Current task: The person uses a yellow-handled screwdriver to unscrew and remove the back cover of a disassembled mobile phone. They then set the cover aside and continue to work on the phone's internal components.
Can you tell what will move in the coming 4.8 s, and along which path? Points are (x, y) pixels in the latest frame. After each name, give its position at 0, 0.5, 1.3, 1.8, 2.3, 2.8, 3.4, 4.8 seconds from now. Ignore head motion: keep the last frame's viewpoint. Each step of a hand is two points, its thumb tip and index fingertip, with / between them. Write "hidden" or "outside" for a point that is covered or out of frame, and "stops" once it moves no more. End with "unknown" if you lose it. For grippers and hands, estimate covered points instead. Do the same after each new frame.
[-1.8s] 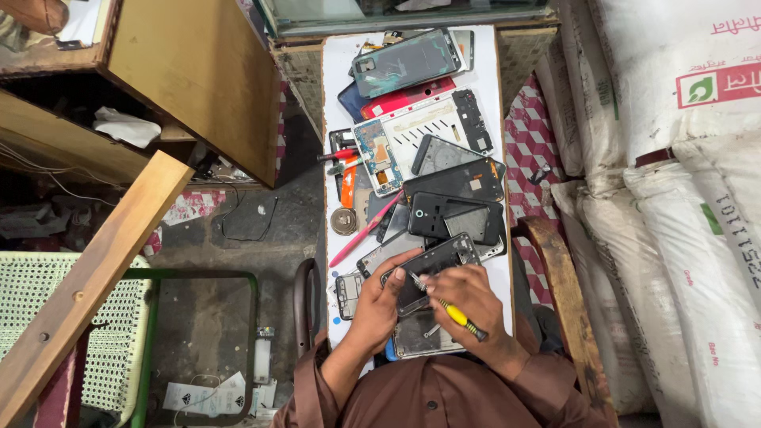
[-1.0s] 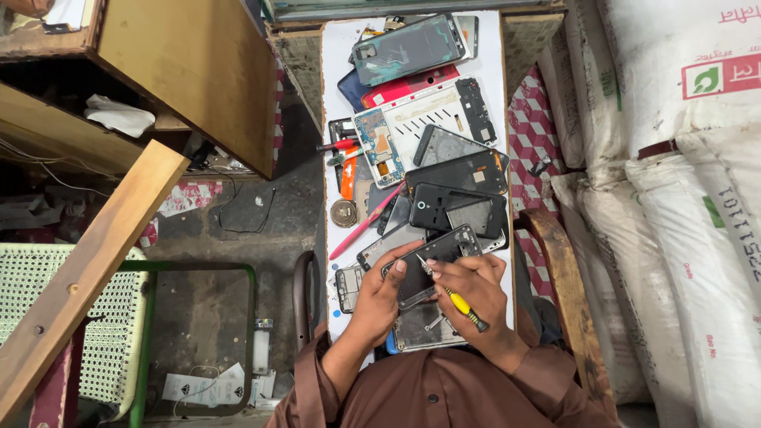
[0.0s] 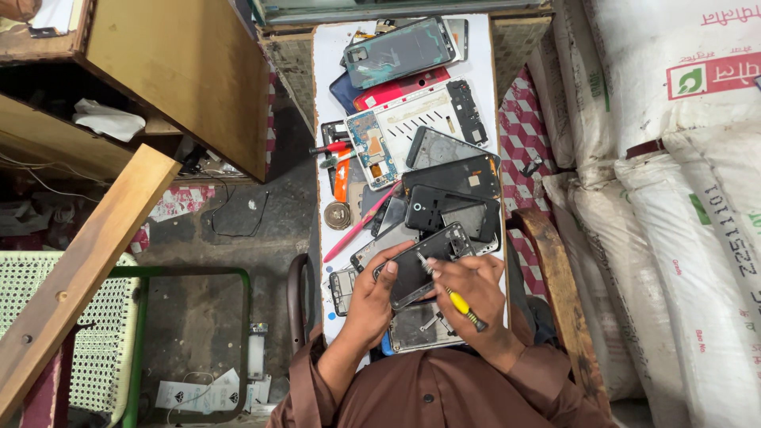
yellow-handled screwdriver: (458, 301) (512, 282) (523, 228) (466, 278) (463, 258) (454, 261) (449, 270) (450, 273)
black opened phone body with camera cutout: (424, 264) (424, 268) (429, 271) (427, 238) (425, 229) stops
small black phone back cover: (439, 210) (439, 212) (425, 226) hidden hidden hidden hidden hidden
large black panel with orange flex tabs: (452, 178) (453, 183) (432, 194) stops
left hand: (391, 263)/(412, 248) (387, 265)/(412, 250) (386, 263)/(411, 252) (389, 233)/(405, 220) (393, 227)/(403, 214) stops
right hand: (437, 285)/(437, 274) (496, 268)/(499, 242) (516, 218)/(506, 195) (445, 266)/(446, 252) (443, 245)/(444, 234) (436, 246)/(436, 235) (429, 260)/(429, 251) (431, 260)/(429, 249)

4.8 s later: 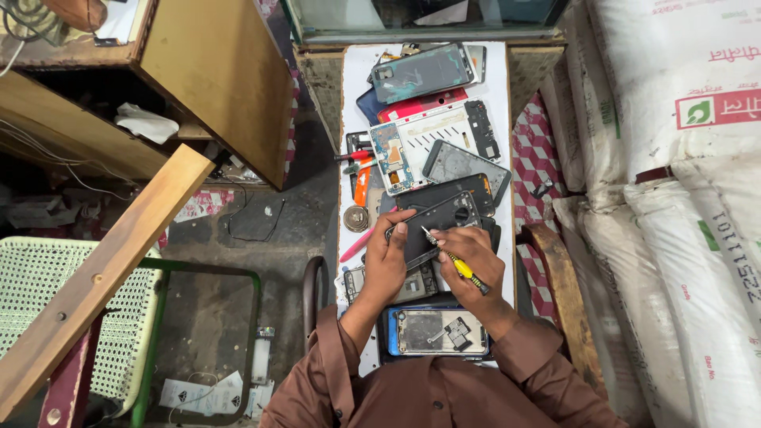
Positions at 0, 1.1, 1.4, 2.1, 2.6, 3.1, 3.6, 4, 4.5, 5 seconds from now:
right hand: (443, 254)/(441, 243) (452, 254)/(450, 241) (445, 258)/(442, 245) (448, 257)/(446, 243) (451, 256)/(448, 244) (443, 262)/(440, 249) (443, 261)/(441, 246) (438, 269)/(434, 253) (438, 271)/(435, 256) (446, 262)/(447, 248)

